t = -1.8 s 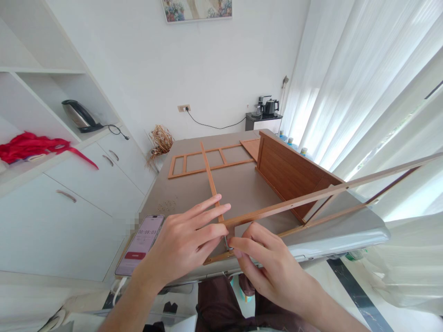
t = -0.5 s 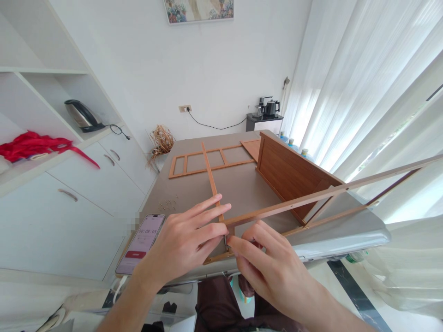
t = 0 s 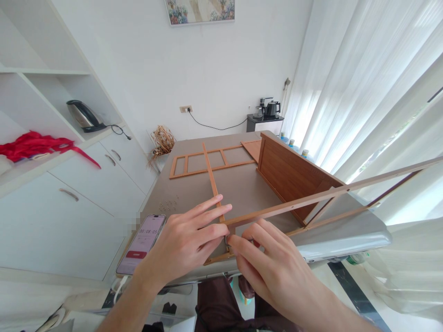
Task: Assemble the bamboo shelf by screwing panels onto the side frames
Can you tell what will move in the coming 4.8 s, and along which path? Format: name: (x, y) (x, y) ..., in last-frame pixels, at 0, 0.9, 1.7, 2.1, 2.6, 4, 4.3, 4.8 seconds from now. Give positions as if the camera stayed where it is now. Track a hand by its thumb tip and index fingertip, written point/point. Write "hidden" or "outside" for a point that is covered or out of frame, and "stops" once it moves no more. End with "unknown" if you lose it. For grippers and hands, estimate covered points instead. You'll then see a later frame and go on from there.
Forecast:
right hand: (243, 247)/(232, 253) (235, 259)/(225, 261) (241, 247)/(228, 249) (241, 248)/(230, 251) (243, 247)/(229, 248) (241, 247)/(227, 248) (238, 247)/(226, 247) (227, 256)/(220, 262)

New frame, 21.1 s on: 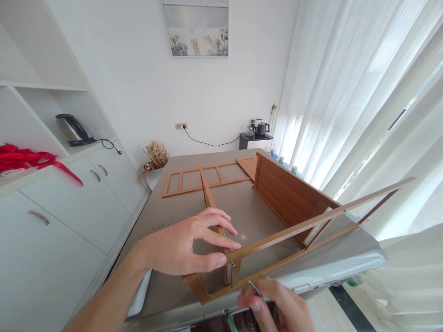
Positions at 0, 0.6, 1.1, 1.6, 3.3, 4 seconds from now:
small metal hex key: (254, 288) (248, 279) (238, 276) (234, 276) (233, 307) (236, 273)
right hand: (250, 295)/(246, 296) (255, 280)/(251, 289) (254, 280)/(249, 298) (253, 278)/(243, 291) (239, 302)/(227, 306) (262, 278)/(239, 279)

